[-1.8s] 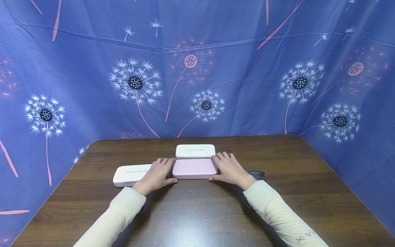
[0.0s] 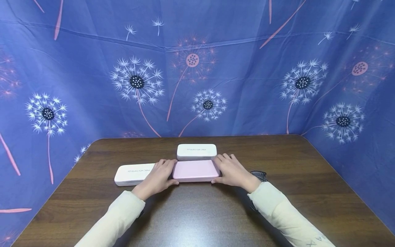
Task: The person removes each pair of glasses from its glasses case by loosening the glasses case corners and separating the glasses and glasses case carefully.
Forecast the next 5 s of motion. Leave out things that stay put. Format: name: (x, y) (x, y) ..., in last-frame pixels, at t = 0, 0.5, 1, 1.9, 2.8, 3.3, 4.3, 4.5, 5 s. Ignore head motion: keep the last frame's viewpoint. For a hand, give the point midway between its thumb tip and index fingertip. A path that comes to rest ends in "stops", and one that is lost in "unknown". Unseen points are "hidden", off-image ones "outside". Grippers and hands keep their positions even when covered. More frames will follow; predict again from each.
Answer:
pink glasses case: (196, 171) (198, 177) (200, 185) (200, 188) (200, 188) (200, 188) (200, 187) (200, 185) (200, 182)
left hand: (181, 173) (182, 179) (184, 187) (183, 191) (184, 191) (184, 190) (183, 189) (184, 188) (182, 185)
right hand: (215, 172) (218, 179) (221, 188) (221, 191) (220, 191) (220, 189) (219, 181) (220, 176) (218, 169)

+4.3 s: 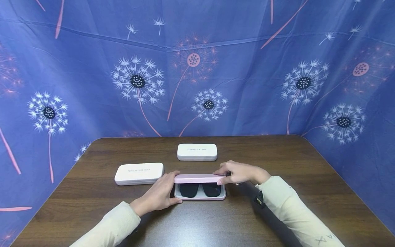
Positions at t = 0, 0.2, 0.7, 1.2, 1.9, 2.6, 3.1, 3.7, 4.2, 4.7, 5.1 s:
right hand: (219, 181) (220, 176) (218, 169) (217, 164) (216, 170) (208, 185) (205, 186) (205, 189) (203, 187) stops

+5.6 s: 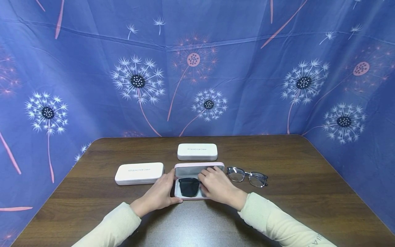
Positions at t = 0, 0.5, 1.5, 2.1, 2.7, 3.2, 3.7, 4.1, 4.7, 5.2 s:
black sunglasses: (198, 187) (201, 186) (220, 186) (232, 187) (244, 189) (249, 193) (250, 194) (251, 194) (251, 194) (243, 195)
right hand: (204, 184) (207, 184) (227, 184) (238, 186) (251, 188) (257, 193) (258, 195) (259, 195) (257, 194) (251, 186)

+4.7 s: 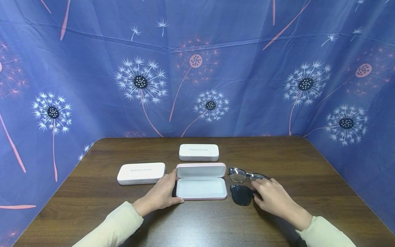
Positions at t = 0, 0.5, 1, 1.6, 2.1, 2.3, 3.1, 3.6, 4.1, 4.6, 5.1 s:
right hand: (259, 195) (253, 187) (240, 179) (229, 168) (220, 164) (218, 164) (215, 165) (215, 165) (215, 171) (216, 178) (217, 186)

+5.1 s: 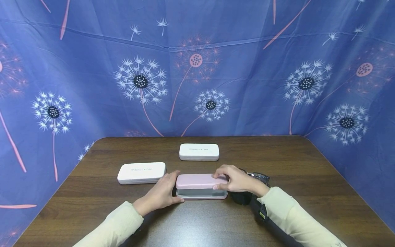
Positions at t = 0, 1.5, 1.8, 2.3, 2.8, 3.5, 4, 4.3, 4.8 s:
pink glasses case: (202, 187) (202, 188) (203, 188) (202, 188) (195, 189) (177, 193) (161, 196) (153, 197) (141, 198)
left hand: (184, 188) (186, 190) (186, 190) (185, 190) (178, 192) (159, 196) (144, 199) (136, 200) (124, 202)
right hand: (217, 186) (223, 189) (223, 189) (222, 189) (216, 189) (199, 195) (184, 199) (176, 199) (164, 202)

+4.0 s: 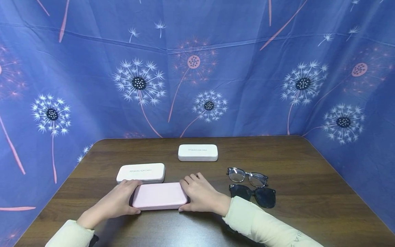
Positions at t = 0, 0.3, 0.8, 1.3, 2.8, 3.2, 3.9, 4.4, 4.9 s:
pink glasses case: (159, 196) (151, 196) (140, 198) (133, 199) stops
left hand: (143, 199) (135, 201) (123, 203) (116, 205) (122, 187) (140, 175) (166, 165) (179, 160) (184, 155)
right hand: (183, 199) (175, 200) (163, 202) (156, 204) (171, 187) (184, 178) (207, 162) (216, 156) (217, 154)

